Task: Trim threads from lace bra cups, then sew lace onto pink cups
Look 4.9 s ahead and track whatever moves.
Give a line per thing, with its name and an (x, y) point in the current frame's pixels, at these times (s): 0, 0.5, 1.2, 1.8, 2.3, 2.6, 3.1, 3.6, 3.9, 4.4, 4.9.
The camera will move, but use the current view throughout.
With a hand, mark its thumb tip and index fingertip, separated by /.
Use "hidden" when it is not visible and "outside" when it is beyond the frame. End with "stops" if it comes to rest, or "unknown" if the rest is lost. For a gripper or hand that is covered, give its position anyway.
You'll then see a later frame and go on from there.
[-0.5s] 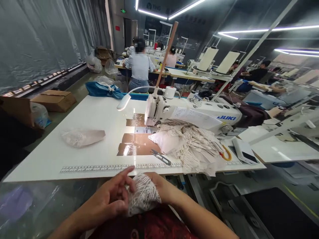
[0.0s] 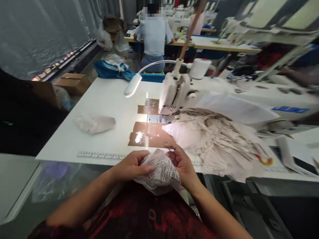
pink bra cup with white lace: (159, 172) (145, 157) (144, 159) (147, 158) (146, 117) (148, 121) (150, 127) (151, 120) (150, 120) (149, 115) (127, 121)
left hand: (153, 170)/(156, 167) (148, 161)/(152, 149) (150, 152)/(149, 155) (152, 148)/(150, 152) (148, 123)/(148, 126) (160, 135)/(157, 136) (159, 128)/(160, 128) (158, 124)/(160, 122) (158, 124)/(161, 122) (156, 122)/(160, 119) (123, 128)/(119, 115)
right hand: (159, 167)/(164, 151) (153, 156)/(157, 165) (153, 154)/(156, 158) (153, 148)/(156, 154) (167, 134)/(161, 134) (165, 129)/(161, 132) (168, 133)/(160, 130) (168, 131)/(160, 126) (166, 130)/(160, 126) (167, 129)/(159, 127) (163, 129)/(158, 127)

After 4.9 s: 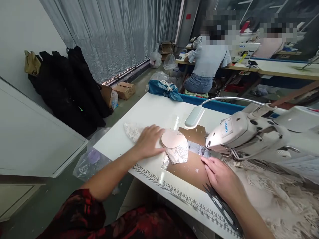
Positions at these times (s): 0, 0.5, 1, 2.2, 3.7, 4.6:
pink bra cup with white lace: (175, 145) (175, 145) (157, 135) stops
pink bra cup with white lace: (136, 133) (180, 187) (228, 195) (183, 191) (177, 196) (188, 196)
left hand: (164, 147)/(164, 133) (181, 164)/(175, 168) (173, 175)/(180, 152) (166, 181)/(172, 177) (181, 201)/(187, 177) (201, 184)/(196, 186)
right hand: (208, 166)/(201, 159) (187, 185)/(177, 167) (206, 208)/(200, 208) (199, 191)/(200, 187) (188, 195)/(190, 198) (200, 182)/(204, 191)

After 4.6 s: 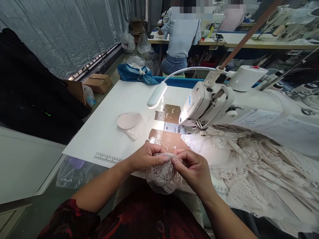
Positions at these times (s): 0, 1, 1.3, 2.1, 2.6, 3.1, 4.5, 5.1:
pink bra cup with white lace: (164, 173) (164, 133) (165, 136) (166, 128) (166, 126) (165, 152) (170, 152) (169, 152)
left hand: (171, 159)/(169, 163) (182, 145)/(178, 150) (178, 138)/(179, 137) (176, 133)/(181, 131) (170, 133)/(176, 129) (169, 136)/(174, 132) (173, 152)/(176, 147) (172, 152)/(175, 147)
right hand: (171, 158)/(176, 165) (186, 144)/(179, 145) (186, 144)/(179, 144) (187, 143)/(178, 137) (186, 141)/(178, 137) (184, 147)/(176, 143) (184, 139)/(180, 136) (186, 154)/(185, 159)

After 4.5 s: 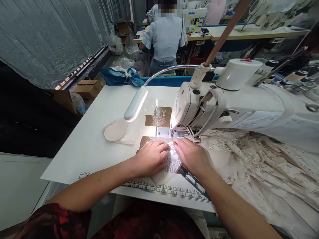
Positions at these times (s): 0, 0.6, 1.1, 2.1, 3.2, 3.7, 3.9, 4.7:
pink bra cup with white lace: (164, 162) (163, 162) (162, 160) (161, 147) (158, 144) stops
left hand: (166, 162)/(169, 156) (166, 162)/(169, 155) (166, 151)/(171, 143) (162, 146)/(168, 142) (163, 155)/(171, 154) (164, 155)/(171, 154) (164, 155)/(172, 154) (162, 152)/(171, 148)
right hand: (178, 144)/(174, 141) (180, 165)/(181, 169) (180, 150)/(171, 145) (184, 148)/(175, 142) (181, 158)/(175, 160) (181, 158)/(174, 160) (183, 156)/(174, 155) (181, 158)/(174, 158)

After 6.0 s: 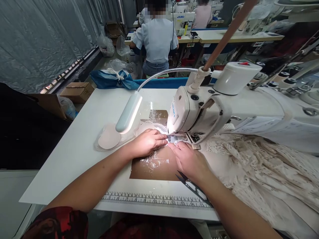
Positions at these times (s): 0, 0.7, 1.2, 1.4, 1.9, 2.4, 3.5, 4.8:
pink bra cup with white lace: (112, 137) (112, 137) (118, 136) (110, 136) (94, 134) stops
pink bra cup with white lace: (151, 133) (150, 133) (150, 133) (150, 133) (153, 134) (156, 155) (156, 155) (156, 151)
left hand: (159, 145)/(169, 143) (158, 141)/(167, 137) (124, 137)/(128, 128) (106, 137)/(109, 132) (154, 137)/(157, 132) (160, 150)/(155, 150) (163, 156)/(170, 148) (161, 154)/(170, 146)

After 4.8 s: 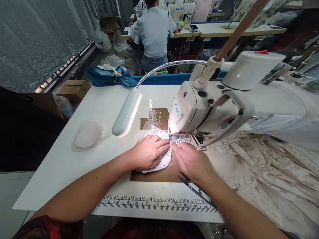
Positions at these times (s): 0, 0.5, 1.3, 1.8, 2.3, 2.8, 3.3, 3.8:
pink bra cup with white lace: (157, 151) (157, 147) (155, 137) stops
left hand: (162, 154)/(172, 146) (163, 152)/(172, 144) (165, 148)/(170, 140) (164, 156)/(170, 148) (163, 156)/(165, 153) (163, 155)/(171, 149) (164, 157)/(171, 149) (165, 154)/(169, 148)

